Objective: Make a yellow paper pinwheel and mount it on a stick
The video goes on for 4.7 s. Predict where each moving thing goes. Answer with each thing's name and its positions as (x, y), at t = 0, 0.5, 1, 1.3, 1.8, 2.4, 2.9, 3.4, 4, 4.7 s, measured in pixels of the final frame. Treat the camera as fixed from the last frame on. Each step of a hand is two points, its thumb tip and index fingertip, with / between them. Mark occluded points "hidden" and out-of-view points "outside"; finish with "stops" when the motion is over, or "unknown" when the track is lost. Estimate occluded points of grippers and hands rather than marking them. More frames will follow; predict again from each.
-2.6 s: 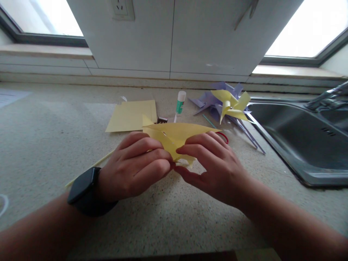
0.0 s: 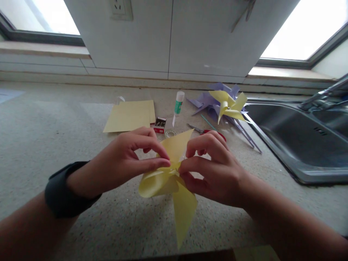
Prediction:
yellow paper pinwheel head: (173, 174) (175, 176) (176, 177) (178, 175) (176, 154) (174, 148) (173, 146) (178, 141) (176, 137) (178, 144)
left hand: (166, 161)/(168, 162) (170, 165)/(171, 165) (169, 166)/(173, 166) (171, 166)/(174, 167) (166, 189)/(171, 133) (181, 166)/(180, 149) (187, 163)/(184, 138) (171, 157)/(146, 122) (163, 164)/(183, 147) (168, 160)/(167, 161)
right hand: (183, 169)/(182, 172) (180, 169)/(181, 171) (180, 166)/(183, 172) (180, 166)/(186, 173) (190, 160)/(194, 169) (192, 158)/(200, 166) (192, 155)/(200, 157) (197, 152)/(207, 160) (191, 154)/(191, 161) (188, 159)/(188, 164)

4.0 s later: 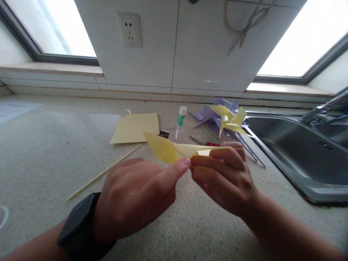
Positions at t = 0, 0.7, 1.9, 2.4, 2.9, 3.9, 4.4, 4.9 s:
yellow paper pinwheel head: (179, 152) (181, 158) (182, 152) (178, 155) (181, 153) (182, 151) (184, 153) (186, 155)
left hand: (168, 178)/(187, 163) (172, 174)/(170, 175) (172, 168)/(149, 142) (181, 173)/(183, 157) (180, 177)/(183, 156) (180, 177)/(184, 154) (179, 175)/(184, 155) (181, 179)/(189, 157)
right hand: (193, 169)/(194, 176) (191, 173)/(191, 179) (196, 166)/(203, 172) (194, 170)/(204, 176) (196, 166)/(205, 163) (197, 158)/(196, 154) (194, 158)/(192, 155) (190, 159)/(188, 152)

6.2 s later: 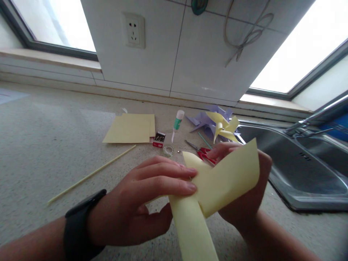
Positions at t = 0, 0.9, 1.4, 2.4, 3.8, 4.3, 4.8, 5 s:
yellow paper pinwheel head: (202, 190) (195, 204) (188, 200) (198, 224) (192, 210) stops
thin yellow stick: (94, 173) (94, 173) (129, 148) (185, 185) (182, 190) stops
left hand: (178, 212)/(199, 194) (175, 237)/(196, 197) (130, 152)/(126, 151) (172, 189)/(179, 190) (176, 194)/(183, 195) stops
right hand: (209, 178)/(228, 156) (200, 203)/(197, 195) (208, 196)/(195, 193) (211, 234)/(199, 217) (204, 207)/(191, 197) (199, 210)/(191, 200) (200, 211)/(191, 201) (202, 214)/(191, 201)

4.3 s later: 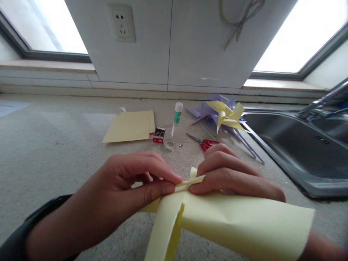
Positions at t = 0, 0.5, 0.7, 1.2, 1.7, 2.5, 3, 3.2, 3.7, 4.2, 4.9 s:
yellow paper pinwheel head: (191, 204) (192, 204) (192, 203) (193, 201) (195, 206) (193, 216) (190, 221) (189, 223) (189, 229) (187, 232) (182, 230)
thin yellow stick: (181, 185) (181, 186) (180, 185) (180, 185) (179, 194) (146, 197) (144, 204) (145, 201) (147, 209) (146, 208) (141, 203)
left hand: (175, 189)/(183, 190) (176, 188)/(182, 190) (176, 188)/(183, 190) (175, 187)/(185, 190) (167, 195)/(186, 197) (173, 203)/(183, 204) (176, 208)/(182, 209) (174, 210)/(181, 210) (174, 216)/(176, 214) (173, 221)/(173, 223) (171, 211)/(174, 218)
right hand: (199, 204)/(191, 194) (201, 205)/(191, 194) (203, 209)/(191, 194) (204, 201)/(197, 191) (207, 198)/(197, 186) (199, 209)/(191, 203) (198, 206)/(188, 201) (197, 208)/(185, 203) (198, 218)/(183, 214) (198, 221)/(183, 217) (194, 218)/(184, 217)

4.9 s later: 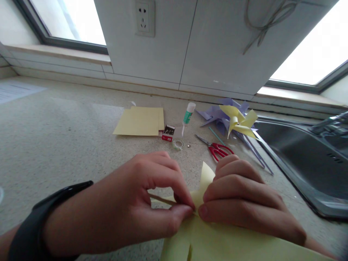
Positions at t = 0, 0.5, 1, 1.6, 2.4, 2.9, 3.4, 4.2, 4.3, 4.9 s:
yellow paper pinwheel head: (201, 231) (216, 205) (225, 182) (219, 166) (227, 186) (226, 184) (224, 182) (232, 210) (231, 206) (231, 238)
thin yellow stick: (159, 199) (158, 180) (177, 178) (177, 163) (179, 169) (177, 162) (159, 141) (155, 157) (156, 160) (181, 147)
left hand: (185, 210)/(189, 218) (175, 190)/(189, 190) (171, 184)/(175, 185) (173, 172)/(180, 169) (169, 176)/(183, 175) (167, 169)/(176, 169) (163, 139)/(166, 139) (155, 143)/(153, 127) (155, 148)/(161, 137) (176, 153)/(178, 149)
right hand: (215, 221)/(201, 218) (222, 199)/(214, 192) (212, 185)/(222, 166) (210, 164)/(225, 156) (237, 185)/(234, 174) (248, 183)/(225, 175) (232, 176)/(224, 172) (252, 216)/(234, 201) (248, 215)/(233, 200) (259, 238)/(238, 229)

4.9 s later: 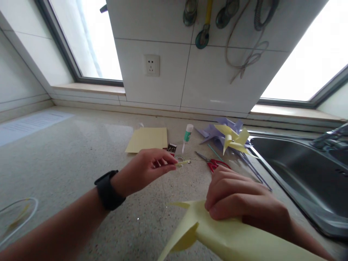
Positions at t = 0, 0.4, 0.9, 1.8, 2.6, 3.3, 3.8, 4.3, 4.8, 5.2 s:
yellow paper pinwheel head: (207, 225) (190, 202) (188, 202) (190, 203) (188, 202) stops
thin yellow stick: (179, 163) (188, 181) (189, 184) (189, 185) (188, 184) (188, 183) (186, 184) (185, 185) stops
left hand: (175, 169)/(177, 165) (182, 185)/(187, 184) (181, 186)/(187, 187) (180, 186)/(188, 189) (179, 185)/(188, 188) (178, 186)/(189, 190) (179, 187)/(189, 189) (179, 185)/(190, 186) (178, 187)/(190, 190) (179, 188)/(189, 192)
right hand: (220, 222)/(213, 221) (208, 207)/(195, 204) (203, 205)/(192, 198) (205, 195)/(195, 194) (205, 190)/(193, 194) (206, 191)/(192, 194) (203, 189)/(192, 194) (204, 190)/(192, 194) (200, 189)/(192, 194) (201, 191)/(193, 196)

